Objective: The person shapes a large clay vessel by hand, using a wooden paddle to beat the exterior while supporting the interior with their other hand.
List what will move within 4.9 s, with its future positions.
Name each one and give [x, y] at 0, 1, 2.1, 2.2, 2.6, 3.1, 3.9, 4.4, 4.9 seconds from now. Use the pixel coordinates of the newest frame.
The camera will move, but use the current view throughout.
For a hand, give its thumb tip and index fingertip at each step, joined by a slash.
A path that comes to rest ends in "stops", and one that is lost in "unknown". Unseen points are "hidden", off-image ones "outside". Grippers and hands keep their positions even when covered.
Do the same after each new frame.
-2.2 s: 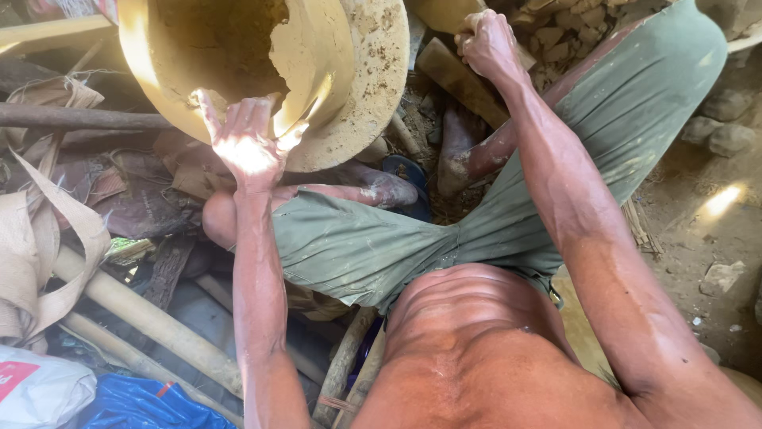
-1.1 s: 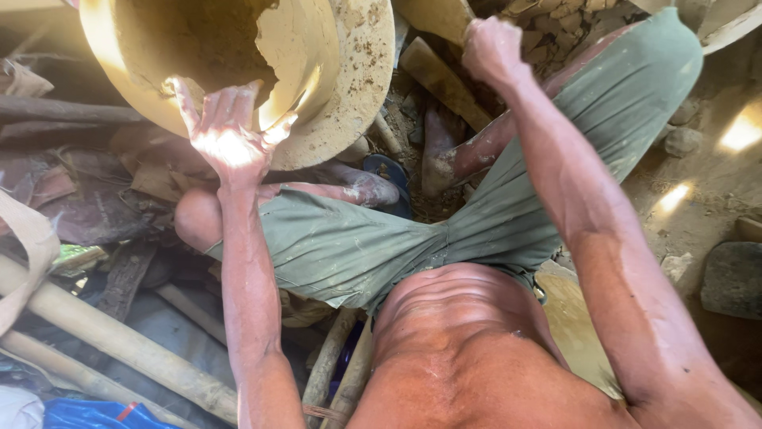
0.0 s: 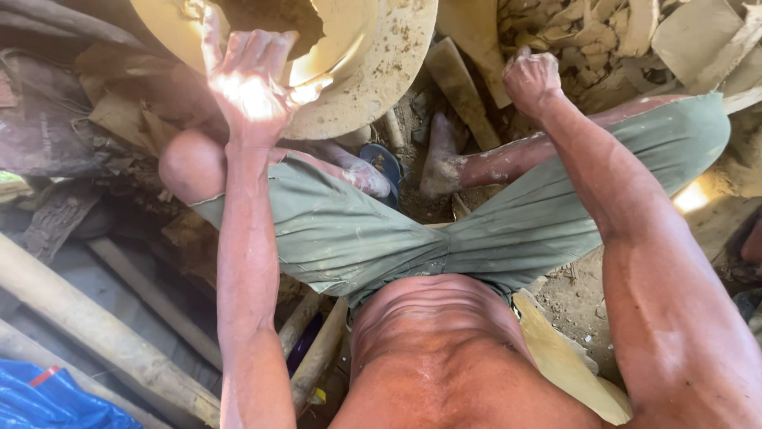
large clay vessel: [252, 30] outside outside outside outside outside outside outside outside
left hand: [328, 84]/[288, 38] [330, 82]/[286, 43] [375, 45]/outside [377, 49]/outside [380, 59]/outside [376, 60]/outside [363, 50]/outside [368, 62]/outside [363, 48]/outside
right hand: [515, 78]/[519, 70] [495, 41]/[498, 32] [399, 35]/[396, 12] [401, 44]/[392, 18] [399, 17]/[393, 32] [420, 5]/outside outside [408, 11]/[395, 15] [438, 1]/outside

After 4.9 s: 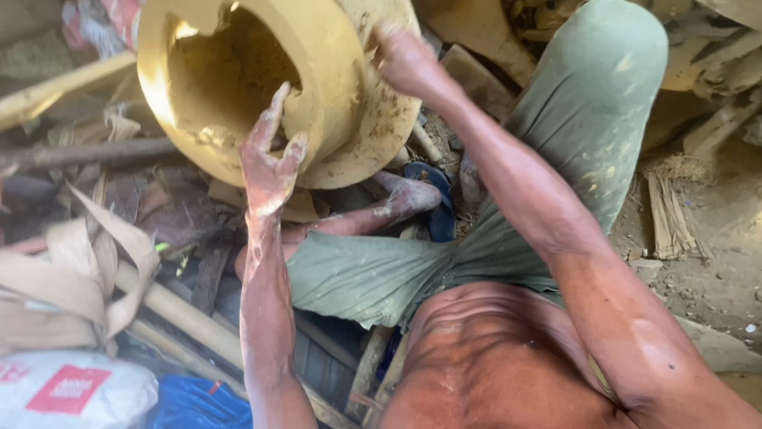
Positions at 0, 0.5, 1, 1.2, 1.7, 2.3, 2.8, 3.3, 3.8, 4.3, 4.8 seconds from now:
large clay vessel: [248, 81] [245, 79] [246, 84] [245, 84] [249, 86] [244, 81] [246, 90] [245, 99] [249, 83] [255, 78] [260, 75]
left hand: [306, 141]/[284, 88] [304, 147]/[286, 92] [298, 145]/[283, 95] [301, 144]/[284, 95] [302, 147]/[285, 99] [305, 139]/[285, 92] [303, 124]/[283, 79] [308, 111]/[281, 75] [311, 98]/[282, 61] [305, 123]/[287, 83] [300, 123]/[294, 99]
right hand: [391, 54]/[370, 43] [370, 69]/[347, 72] [384, 67]/[361, 36] [366, 72]/[359, 72] [369, 95]/[359, 102] [384, 107]/[372, 97] [360, 133]/[350, 125] [358, 129]/[359, 136] [336, 135]/[337, 145] [384, 69]/[387, 56] [382, 77]/[372, 80]

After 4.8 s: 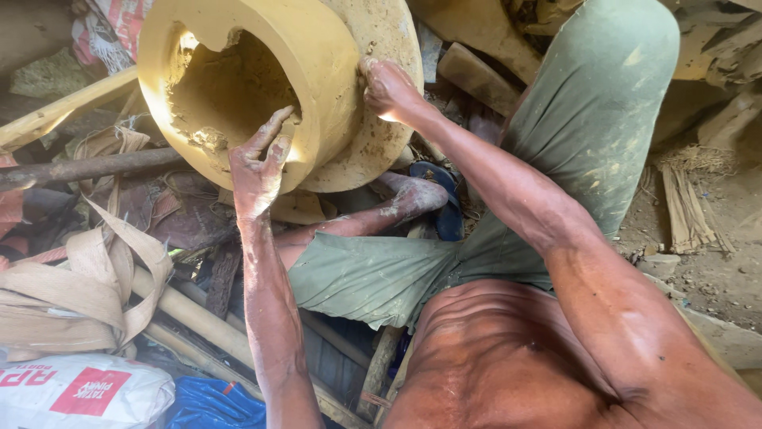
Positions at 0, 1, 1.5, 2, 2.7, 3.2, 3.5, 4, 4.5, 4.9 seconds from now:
large clay vessel: [248, 91] [243, 97] [242, 92] [243, 92] [249, 91] [243, 87] [242, 90] [245, 97] [236, 114] [238, 116]
left hand: [290, 137]/[284, 111] [286, 147]/[283, 123] [292, 144]/[285, 116] [285, 145]/[280, 121] [295, 142]/[287, 115] [289, 141]/[282, 114] [284, 145]/[278, 118] [294, 153]/[287, 128] [289, 151]/[284, 127] [297, 151]/[287, 124]
right hand: [376, 83]/[365, 86] [381, 82]/[370, 71] [367, 87]/[334, 70] [393, 82]/[367, 53] [392, 75]/[371, 39] [382, 78]/[358, 46] [371, 78]/[360, 68] [353, 85]/[360, 88] [328, 114]/[328, 107] [321, 113]/[332, 103]

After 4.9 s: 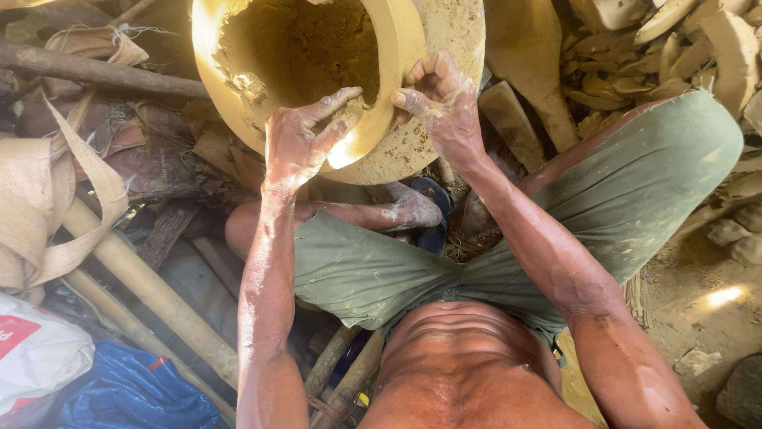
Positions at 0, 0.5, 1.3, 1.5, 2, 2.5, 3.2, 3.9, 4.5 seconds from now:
large clay vessel: [307, 62] [311, 57] [313, 38] [300, 48] [301, 76] [283, 88] [306, 120] [287, 115] [272, 113]
round pottery turntable: [411, 137] [411, 137] [411, 137] [409, 120] [403, 135] [400, 133] [423, 119] [410, 127] [444, 118]
flat rectangular wooden paddle: [512, 123] [512, 123] [512, 123] [512, 123] [512, 123] [512, 123] [512, 123] [529, 102] outside
left hand: [356, 120]/[350, 89] [350, 118]/[347, 88] [353, 96]/[350, 68] [350, 94]/[346, 68] [366, 96]/[360, 66] [299, 114]/[289, 82] [342, 145]/[318, 136] [307, 138]/[302, 117] [319, 131]/[291, 104]
right hand: [396, 92]/[408, 86] [403, 65]/[409, 73] [413, 32]/[416, 39] [401, 65]/[411, 41] outside/[428, 8] [541, 98]/[539, 110] [537, 107]/[538, 109] [541, 130]/[553, 119] [511, 79]/[537, 31]

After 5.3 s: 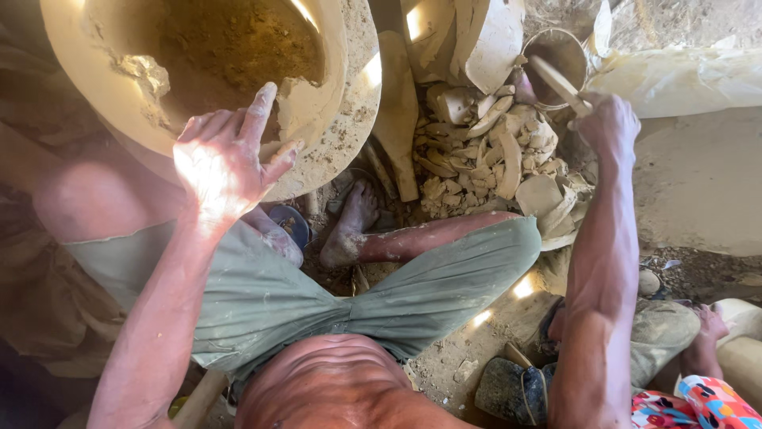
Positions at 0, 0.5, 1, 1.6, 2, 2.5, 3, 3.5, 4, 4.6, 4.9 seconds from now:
large clay vessel: [202, 57] [204, 64] [215, 83] [252, 76] [263, 78] [256, 89] [256, 93] [256, 94] [256, 90] [262, 86] [252, 86]
flat rectangular wooden paddle: [562, 87] [571, 80] [659, 130] [331, 179] [333, 161] [309, 191] [317, 166] [355, 146] [308, 161] [336, 136] [314, 176]
left hand: [295, 153]/[266, 84] [296, 153]/[263, 85] [295, 117]/[245, 53] [239, 49]/[302, 46] [226, 32]/[292, 37] [222, 29]/[287, 34] [224, 38]/[291, 48] [222, 40]/[289, 42] [227, 34]/[287, 41] [236, 35]/[292, 38] [243, 34]/[296, 38]
right hand: [578, 124]/[582, 97] [602, 113]/[598, 88] [621, 199]/[650, 164] [376, 241]/[375, 178] [394, 226]/[388, 170] [381, 240]/[354, 181] [381, 241]/[392, 169] [381, 225]/[408, 173] [359, 204]/[345, 161] [369, 226]/[385, 162] [373, 234]/[360, 172]

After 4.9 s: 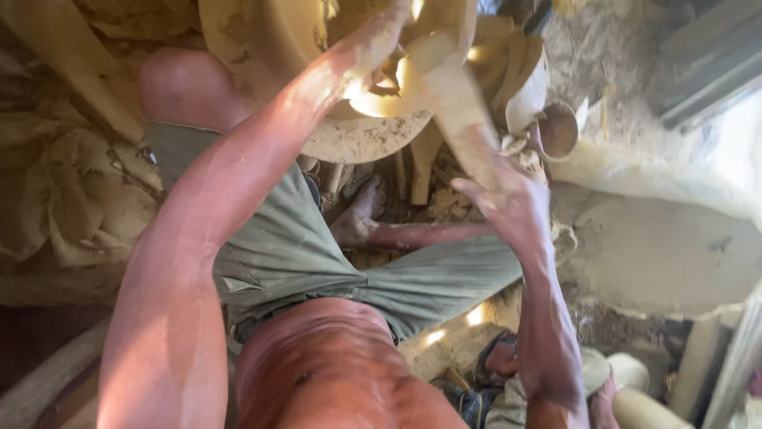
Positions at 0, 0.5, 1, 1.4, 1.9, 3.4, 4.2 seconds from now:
large clay vessel: [369, 36] [381, 39] [375, 34] [374, 34] [391, 38] [395, 12] [395, 23]
flat rectangular wooden paddle: [458, 113] [558, 84] [450, 99] [442, 110] [510, 106] [503, 133] [536, 113]
left hand: outside/[413, 17] outside/[412, 19] outside/[414, 12] outside/[412, 10] [431, 41]/outside [375, 126]/[371, 45] [414, 124]/[416, 48]
right hand: [452, 186]/[473, 129] [485, 167]/[540, 128] [464, 158]/[509, 108] [438, 188]/[462, 131] [464, 189]/[502, 147] [460, 191]/[504, 163] [482, 193]/[537, 154]

